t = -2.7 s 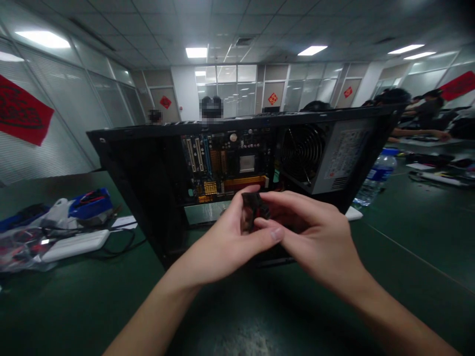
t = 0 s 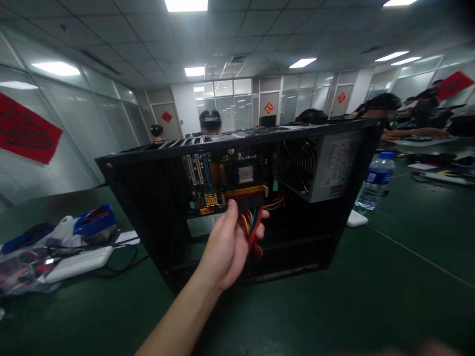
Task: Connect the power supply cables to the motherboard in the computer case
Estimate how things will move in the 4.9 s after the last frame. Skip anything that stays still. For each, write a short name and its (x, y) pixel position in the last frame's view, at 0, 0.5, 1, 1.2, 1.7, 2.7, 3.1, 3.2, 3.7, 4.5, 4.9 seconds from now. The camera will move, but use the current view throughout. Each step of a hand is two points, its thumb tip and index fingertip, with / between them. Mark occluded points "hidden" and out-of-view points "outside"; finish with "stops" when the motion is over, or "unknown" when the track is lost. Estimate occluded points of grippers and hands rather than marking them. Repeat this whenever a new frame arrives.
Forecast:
multicolored power cable bundle: (252, 220) (250, 219) (257, 223) (261, 223) (269, 221) (275, 224) (256, 227) (256, 227) (256, 225) (254, 224) (255, 222)
left hand: (239, 196)/(258, 204) (246, 206)/(254, 208) (253, 209)/(263, 209) (258, 215)/(263, 203) (259, 220)/(266, 227) (269, 216)/(269, 227) (248, 227)/(247, 236) (250, 225)/(249, 233) (245, 216)/(244, 223) (242, 213)/(239, 216) (243, 211)/(239, 212)

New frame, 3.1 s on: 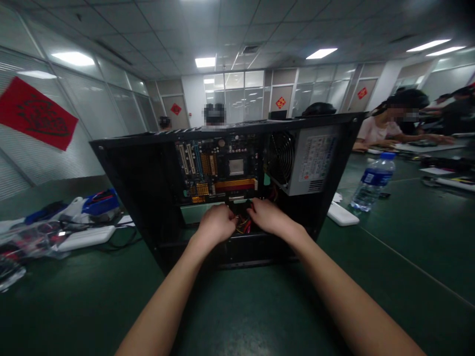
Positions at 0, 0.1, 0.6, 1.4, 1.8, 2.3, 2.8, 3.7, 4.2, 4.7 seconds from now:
left hand: (235, 218)/(233, 227) (238, 217)/(236, 225) (234, 208)/(233, 215) (232, 206)/(229, 208) (232, 204)/(230, 205) (236, 207)/(235, 215) (233, 208)/(235, 214) (233, 201)/(231, 205) stops
right hand: (249, 208)/(251, 210) (248, 207)/(250, 210) (246, 202)/(252, 208) (246, 201)/(252, 207) (245, 200)/(253, 206) (246, 201)/(252, 207) (245, 199)/(247, 205) (240, 201)/(237, 204) (248, 202)/(243, 207) (250, 203)/(245, 207)

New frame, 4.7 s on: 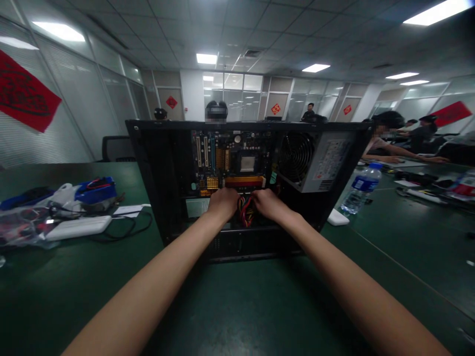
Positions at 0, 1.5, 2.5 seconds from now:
multicolored power cable bundle: (246, 209) (246, 208) (255, 208)
left hand: (238, 197)/(234, 201) (237, 198)/(234, 202) (176, 229)/(181, 215)
right hand: (255, 200)/(249, 203) (253, 199)/(249, 203) (380, 161)/(398, 147)

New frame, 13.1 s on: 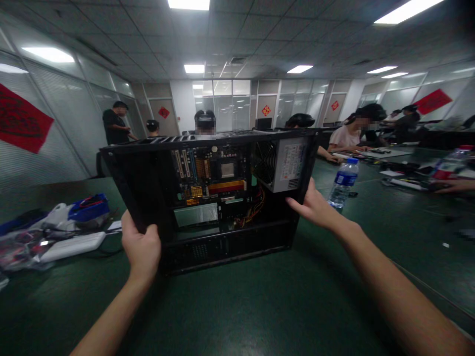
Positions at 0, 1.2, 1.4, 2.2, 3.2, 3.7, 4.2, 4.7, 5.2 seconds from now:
multicolored power cable bundle: (251, 213) (246, 222) (246, 223) (238, 221) (238, 217) (255, 233) (253, 231) (250, 229) (240, 214)
left hand: (153, 224)/(142, 206) (151, 227)/(121, 214) (173, 249)/(177, 246) (238, 222)/(235, 226) (229, 229)/(228, 222) (242, 209)/(243, 222) (208, 182)/(212, 199) (206, 199)/(195, 216) (247, 206)/(249, 208)

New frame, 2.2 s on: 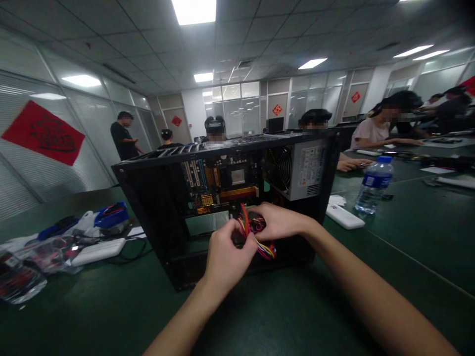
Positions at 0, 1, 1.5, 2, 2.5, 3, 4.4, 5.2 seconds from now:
multicolored power cable bundle: (252, 229) (252, 224) (271, 243) (270, 243) (265, 240) (255, 224) (256, 209) (241, 204)
left hand: (252, 232)/(249, 236) (243, 237)/(241, 230) (256, 218)/(258, 230) (219, 190)/(224, 208) (217, 208)/(207, 225) (262, 215)/(264, 216) (245, 210)/(249, 217) (235, 188)/(245, 183)
right hand: (251, 239)/(244, 228) (253, 220)/(254, 215) (244, 207)/(244, 200) (245, 217)/(241, 188) (270, 317)/(267, 293) (237, 217)/(239, 215) (229, 196)/(236, 195) (240, 180)/(238, 177)

